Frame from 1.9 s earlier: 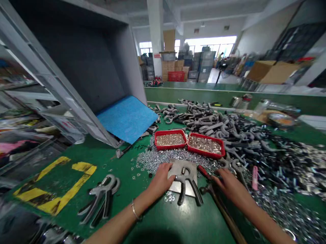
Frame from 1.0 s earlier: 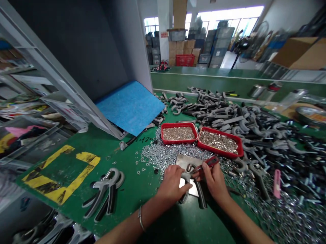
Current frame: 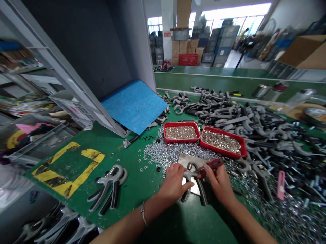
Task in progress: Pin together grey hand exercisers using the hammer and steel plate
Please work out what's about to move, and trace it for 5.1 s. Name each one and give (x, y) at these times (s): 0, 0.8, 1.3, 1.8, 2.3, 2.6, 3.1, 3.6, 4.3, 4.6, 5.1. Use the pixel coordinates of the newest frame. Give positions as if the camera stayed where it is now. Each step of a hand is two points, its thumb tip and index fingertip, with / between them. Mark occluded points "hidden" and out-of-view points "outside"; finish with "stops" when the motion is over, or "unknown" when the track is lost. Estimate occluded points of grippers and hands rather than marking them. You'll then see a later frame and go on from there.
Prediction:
red-handled screwdriver: (210, 166) (210, 163) (212, 166) (203, 169) (245, 170) (220, 166) hidden hidden hidden (225, 178) (225, 178)
left hand: (193, 185)/(188, 172) (193, 184)/(188, 173) (193, 184)/(188, 173) (193, 185)/(189, 173) (193, 183)/(189, 173) (186, 156)/(186, 153) (173, 131)/(174, 132) (186, 156)/(184, 158) (194, 176)/(191, 176) (192, 179)/(195, 176) (212, 215)/(215, 210)
right hand: (205, 166)/(208, 167) (205, 164)/(207, 166) (207, 165)/(208, 167) (197, 169)/(200, 168) (225, 171)/(221, 167) (226, 162)/(226, 159) (181, 132)/(183, 129) (183, 132)/(183, 130) (208, 155)/(207, 157) (217, 178)/(216, 179) (215, 211)/(211, 208)

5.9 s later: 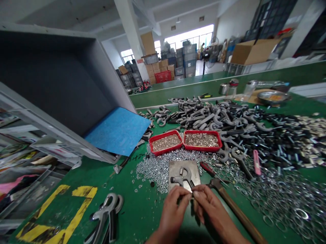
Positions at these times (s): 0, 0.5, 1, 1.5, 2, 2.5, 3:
grey and black hand exerciser: (184, 179) (188, 183) (189, 183) (186, 185) (186, 184) (186, 183) (154, 187)
wooden-handled claw hammer: (233, 206) (226, 195) (229, 204) (209, 184) (205, 180) (218, 179) hidden
left hand: (187, 192)/(188, 194) (184, 175)/(183, 177) (185, 179)/(186, 179) (176, 183)/(178, 177) (177, 181)/(176, 178) (180, 186)/(179, 185) (155, 192)/(160, 189)
right hand: (195, 189)/(193, 191) (224, 185)/(217, 185) (236, 210)/(230, 200) (212, 191)/(208, 193) (203, 185)/(203, 187) (207, 170)/(204, 170) (179, 159)/(178, 162)

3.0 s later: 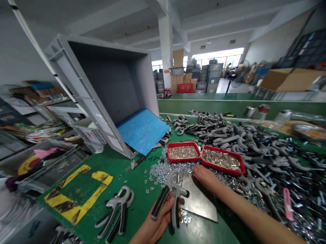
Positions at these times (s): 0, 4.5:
grey and black hand exerciser: (171, 195) (196, 205)
left hand: (173, 199)/(176, 198) (203, 189)/(200, 187)
right hand: (195, 173)/(195, 176) outside/(257, 230)

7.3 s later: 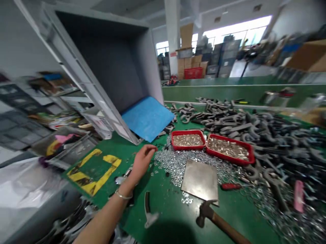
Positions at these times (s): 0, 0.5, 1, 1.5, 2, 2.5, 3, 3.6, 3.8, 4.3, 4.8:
short grey and black exerciser handle: (149, 211) (154, 233) (157, 176) (186, 191) (188, 195) (194, 197) (195, 195) (204, 219) (198, 219) (195, 190) (203, 191)
steel coil spring: hidden hidden (270, 213) (212, 212) (204, 210) (220, 206) (215, 198) (208, 205) (211, 204) (191, 176) (196, 176)
left hand: (154, 148)/(154, 147) (151, 231)/(158, 231) (151, 178)/(155, 178) (198, 199)/(197, 195) (205, 206)/(203, 201) (195, 204)/(195, 201) (200, 202)/(199, 196) (208, 213)/(211, 217) (199, 202)/(203, 208) (197, 179)/(202, 182) (202, 179)/(203, 181)

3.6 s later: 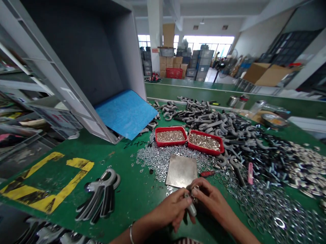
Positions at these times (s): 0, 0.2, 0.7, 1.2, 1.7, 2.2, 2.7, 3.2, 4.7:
short grey and black exerciser handle: (189, 207) (184, 208) (181, 182) (187, 181) (177, 175) (188, 175) (188, 179) (184, 181) (182, 185)
steel coil spring: (192, 193) (194, 192) (176, 169) (180, 169) (170, 164) (180, 163) (180, 166) (176, 167) (182, 173)
black adjustment knob screw: hidden hidden hidden hidden hidden hidden (197, 177) (197, 180) (192, 190)
left hand: (192, 200)/(194, 204) (184, 192)/(188, 197) (183, 171)/(186, 173) (186, 171)/(187, 172) (181, 166)/(181, 169) (189, 163)/(191, 168) (187, 166)/(191, 166) (183, 166)/(188, 169) (189, 176)/(190, 178)
right hand: (195, 186)/(193, 190) (202, 171)/(201, 173) (195, 174)/(195, 175) (192, 184)/(191, 184) (242, 170)/(236, 169) (243, 157)/(243, 156) (199, 177)/(200, 172) (198, 184)/(196, 178) (191, 191)/(192, 190)

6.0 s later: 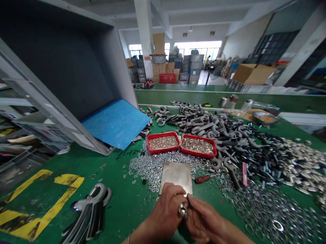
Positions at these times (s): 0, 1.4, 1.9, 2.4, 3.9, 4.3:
short grey and black exerciser handle: (182, 202) (175, 181) (175, 181) (176, 183) hidden hidden
steel coil spring: (182, 211) (182, 177) (182, 177) (183, 176) hidden hidden
hooked grey exerciser handle: hidden hidden hidden hidden (181, 121) (176, 145)
left hand: (183, 196)/(186, 197) (187, 146)/(190, 146) (172, 172)/(174, 173) (179, 175)/(178, 176) (190, 125)/(188, 122) (179, 144)/(180, 141)

